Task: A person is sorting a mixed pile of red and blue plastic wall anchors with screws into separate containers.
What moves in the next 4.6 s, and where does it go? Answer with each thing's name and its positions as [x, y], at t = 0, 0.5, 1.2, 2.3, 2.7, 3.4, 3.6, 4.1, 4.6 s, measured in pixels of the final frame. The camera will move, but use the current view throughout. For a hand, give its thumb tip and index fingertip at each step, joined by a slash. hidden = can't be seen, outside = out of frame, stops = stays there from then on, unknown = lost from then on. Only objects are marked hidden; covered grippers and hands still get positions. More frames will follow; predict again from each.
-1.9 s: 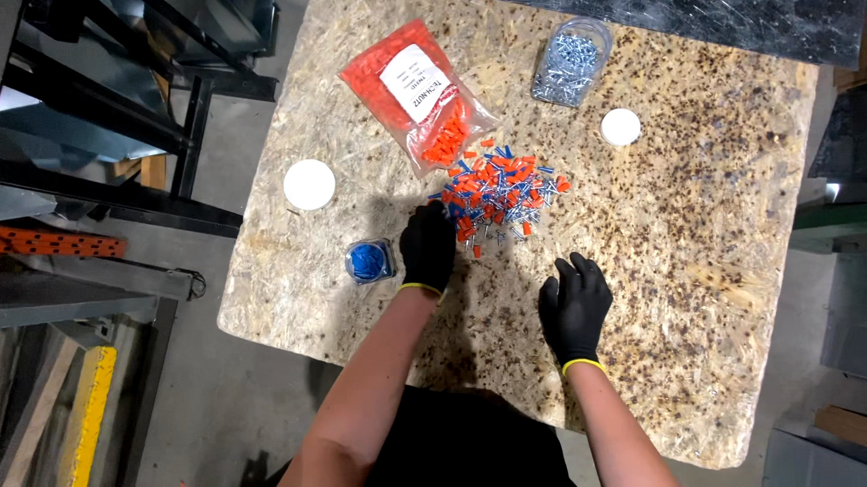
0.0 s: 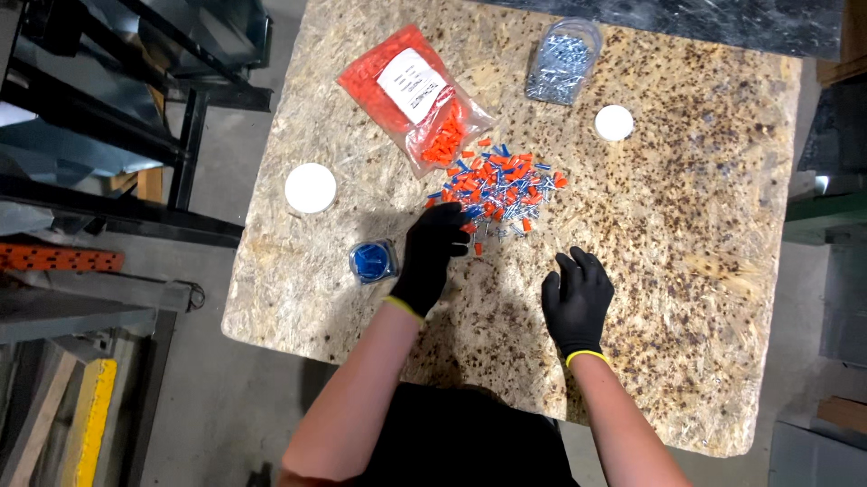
blue plastic wall anchor: [470, 214] [355, 257] hidden hidden hidden hidden hidden hidden hidden
silver screw: hidden hidden hidden hidden hidden hidden [518, 231] [520, 224] [586, 73]
left hand: [445, 210]/[453, 210] [355, 268]/[348, 252] [503, 257]/[495, 250] [546, 78]/[547, 74] [580, 62]/[576, 43] [470, 291]/[460, 289] [468, 288]/[460, 290] [477, 286]/[463, 291] [471, 284]/[456, 301]
right hand: [554, 273]/[560, 258] [552, 271]/[555, 258] [555, 273]/[561, 258] [556, 273]/[562, 257] [558, 272]/[565, 255] [531, 252]/[541, 246] [515, 238]/[524, 233] [521, 226]/[530, 230] [598, 70]/[599, 74]

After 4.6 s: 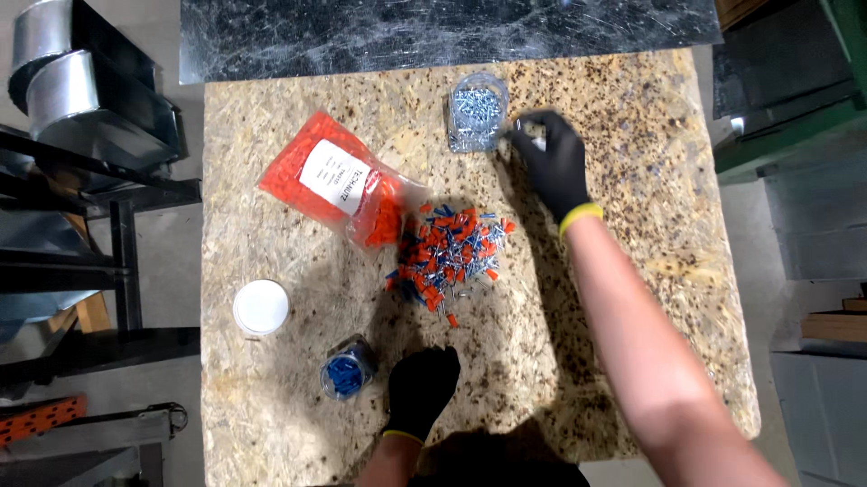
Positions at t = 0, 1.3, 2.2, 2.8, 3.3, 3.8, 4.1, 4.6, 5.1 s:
silver screw: hidden [476, 290] [504, 154] hidden hidden hidden hidden hidden hidden
silver screw: hidden hidden hidden hidden hidden [461, 284] [465, 290] [505, 226] [488, 98]
right hand: [512, 129]/[514, 130] [475, 287]/[483, 289] [517, 161]/[513, 158] [520, 222]/[516, 236] [458, 303]/[461, 296] [460, 300]/[469, 299] [468, 297]/[467, 297] [525, 225]/[514, 239] [493, 112]/[492, 106]

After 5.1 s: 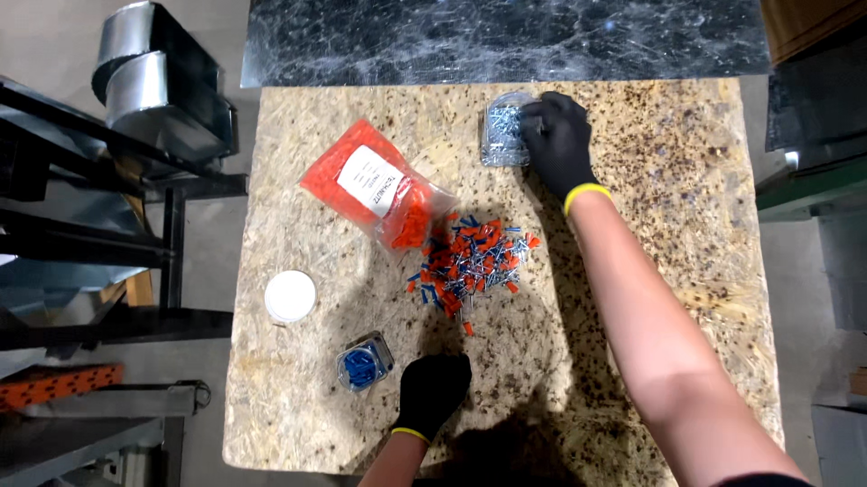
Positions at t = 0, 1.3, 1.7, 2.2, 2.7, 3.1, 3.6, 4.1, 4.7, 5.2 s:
red plastic wall anchor: hidden hidden hidden hidden [501, 269] [528, 283] [491, 260] [483, 266] [428, 233] hidden
left hand: [461, 360]/[452, 390] [459, 365]/[447, 387] [457, 368]/[448, 387] [467, 367]/[451, 378] [466, 365]/[451, 377] [467, 366]/[454, 374] [469, 367]/[456, 371] [469, 369]/[458, 372] [463, 366]/[453, 377] [466, 369]/[454, 378]
right hand: [526, 127]/[525, 122] [419, 247]/[431, 242] [456, 255]/[459, 251] [506, 279]/[514, 273] [496, 274]/[512, 273] [525, 291]/[527, 290] [496, 268]/[501, 273] [486, 272]/[491, 270] [429, 242]/[436, 241] [503, 290]/[507, 282]

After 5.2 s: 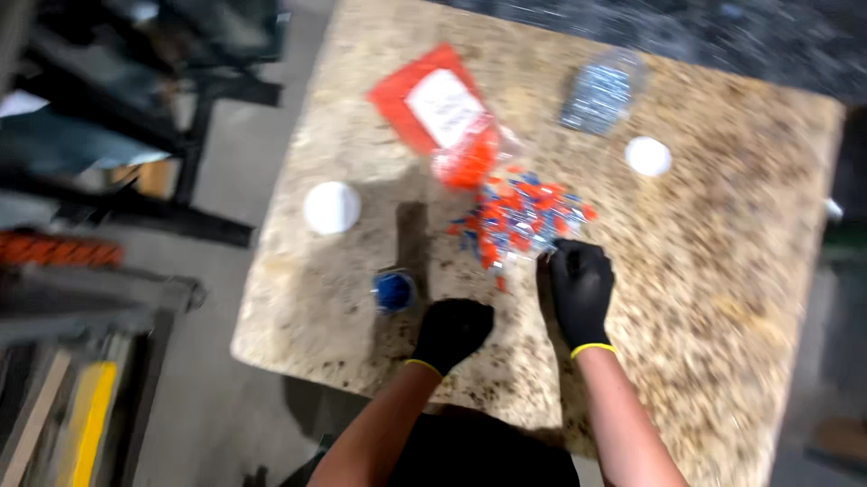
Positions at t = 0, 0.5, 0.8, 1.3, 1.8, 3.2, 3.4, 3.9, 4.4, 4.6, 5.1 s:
silver screw: hidden hidden [560, 244] [592, 212] [623, 71] hidden hidden hidden hidden hidden hidden
silver screw: hidden hidden hidden hidden hidden [610, 193] [653, 83] hidden hidden hidden hidden
silver screw: hidden hidden hidden hidden hidden hidden hidden hidden [553, 249] [555, 248] [587, 238]
left hand: [494, 321]/[479, 327] [494, 322]/[479, 315] [485, 324]/[481, 308] [492, 320]/[485, 312] [479, 317]/[469, 335] [487, 312]/[471, 335] [490, 312]/[472, 339] [491, 314]/[472, 333] [493, 324]/[479, 317] stops
right hand: [556, 251]/[562, 244] [547, 258]/[561, 247] [556, 251]/[562, 253] [601, 214]/[600, 218] [634, 78]/[633, 74] [621, 193]/[616, 198] [651, 95]/[651, 84] [650, 134]/[648, 138] [550, 255]/[556, 247] [551, 250]/[556, 256] [593, 234]/[591, 249]

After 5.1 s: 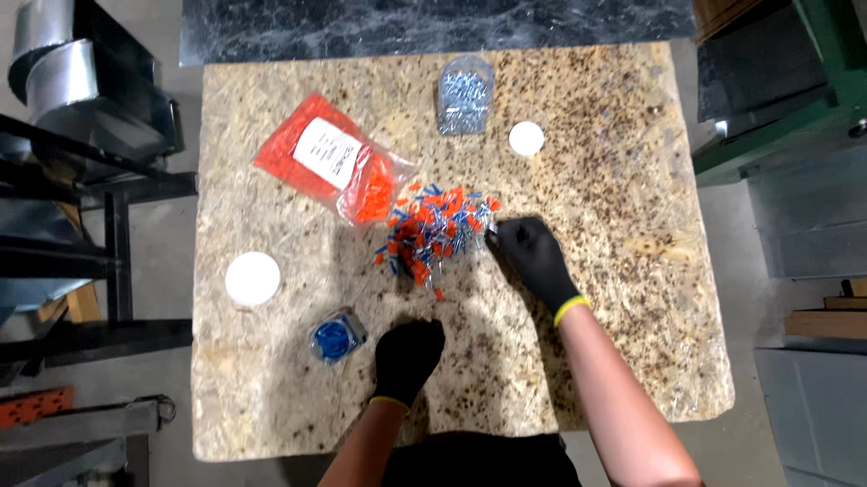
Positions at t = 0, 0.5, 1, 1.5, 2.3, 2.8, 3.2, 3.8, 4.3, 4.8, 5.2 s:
silver screw: [492, 229] [475, 77] hidden hidden hidden hidden hidden hidden hidden hidden hidden
silver screw: hidden hidden hidden [483, 243] [495, 218] [468, 73] hidden hidden hidden hidden hidden
silver screw: hidden hidden hidden hidden hidden hidden hidden [477, 241] [495, 234] [483, 67] hidden
right hand: [494, 224]/[499, 237] [483, 74]/[485, 78] [479, 233]/[486, 233] [482, 251]/[487, 250] [502, 210]/[505, 211] [480, 83]/[475, 77] [489, 221]/[498, 227] [478, 244]/[480, 250] [507, 241]/[504, 231] [494, 79]/[488, 79] [506, 166]/[511, 163]

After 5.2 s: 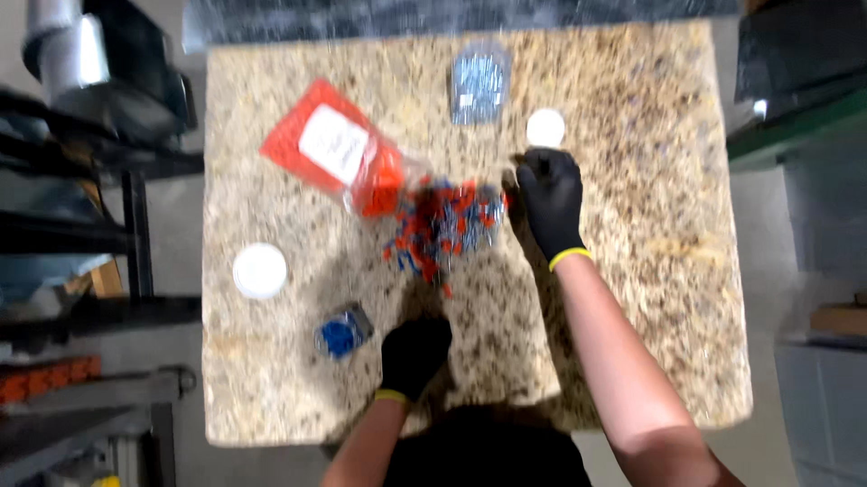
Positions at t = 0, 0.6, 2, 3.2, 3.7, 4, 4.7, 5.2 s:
silver screw: hidden [486, 241] [485, 72] hidden hidden hidden hidden hidden
silver screw: hidden hidden hidden [488, 263] [512, 263] [517, 260] [504, 226] [493, 72]
right hand: [520, 167]/[525, 163] [487, 246]/[494, 251] [492, 81]/[492, 70] [500, 268]/[496, 274] [514, 274]/[520, 273] [515, 274]/[522, 271] [509, 224]/[522, 234] [502, 84]/[500, 75]

